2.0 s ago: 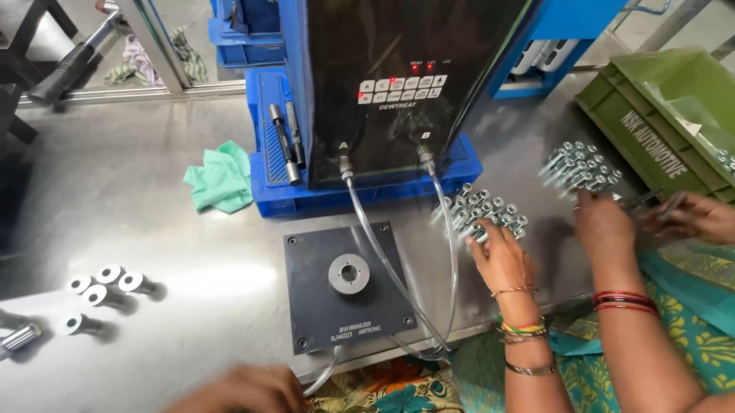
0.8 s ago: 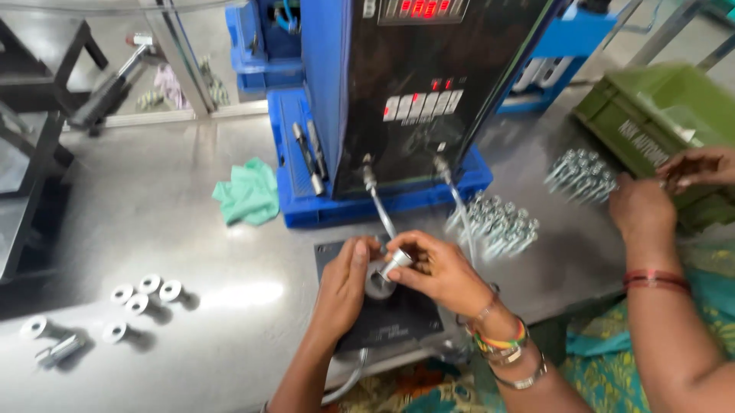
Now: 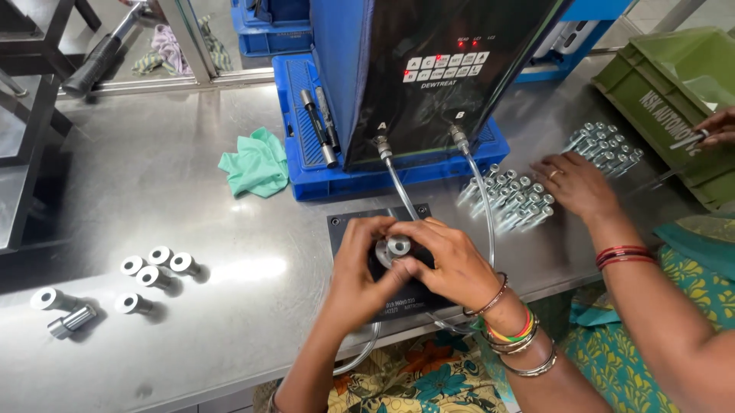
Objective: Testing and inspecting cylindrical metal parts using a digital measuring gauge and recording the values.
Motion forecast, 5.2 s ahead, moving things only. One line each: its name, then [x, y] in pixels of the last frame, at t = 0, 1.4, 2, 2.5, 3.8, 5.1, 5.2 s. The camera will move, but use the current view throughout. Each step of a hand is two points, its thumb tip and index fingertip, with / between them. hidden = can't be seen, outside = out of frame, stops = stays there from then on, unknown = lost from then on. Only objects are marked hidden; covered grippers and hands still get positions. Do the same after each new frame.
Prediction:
cylindrical metal bushing: [399, 247] [407, 258] [406, 255] [400, 254] [210, 253] stops
cylindrical metal bushing: hidden [522, 222] [515, 228] [518, 228] [393, 259] stops
left hand: [414, 262]/[392, 223] [408, 265]/[417, 248] [411, 268]/[416, 244] [415, 271]/[409, 243] [357, 249]/[346, 233] [407, 259]/[391, 234] [415, 265]/[396, 235]
right hand: [401, 261]/[395, 230] [508, 228]/[524, 211] [505, 231]/[523, 222] [511, 228]/[523, 219] [398, 271]/[383, 242] [399, 274]/[386, 243] [409, 276]/[395, 237]

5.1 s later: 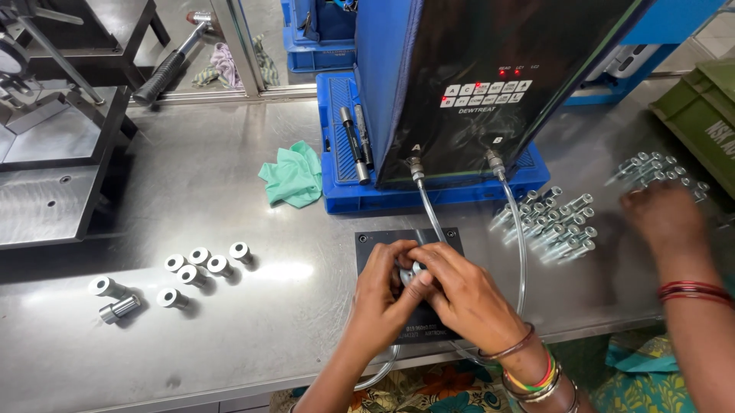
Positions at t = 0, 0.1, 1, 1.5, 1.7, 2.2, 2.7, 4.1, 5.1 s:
cylindrical metal bushing: [418, 271] [421, 271] [428, 270] [430, 271] [430, 272] [435, 251] hidden [251, 260] [251, 260]
cylindrical metal bushing: hidden hidden hidden [529, 236] [527, 237] [526, 237] [477, 251] [418, 272] [423, 272]
left hand: [431, 274]/[416, 248] [439, 281]/[421, 249] [426, 285]/[431, 256] [442, 281]/[435, 258] [439, 287]/[435, 262] [451, 263]/[429, 235] [272, 261]/[261, 248] [399, 255]/[404, 245] [441, 278]/[424, 259]
right hand: [421, 289]/[410, 256] [431, 292]/[420, 251] [512, 244]/[525, 216] [514, 243]/[527, 225] [512, 243]/[526, 224] [518, 241]/[521, 229] [466, 264]/[471, 232] [422, 287]/[414, 256] [491, 230]/[495, 216]

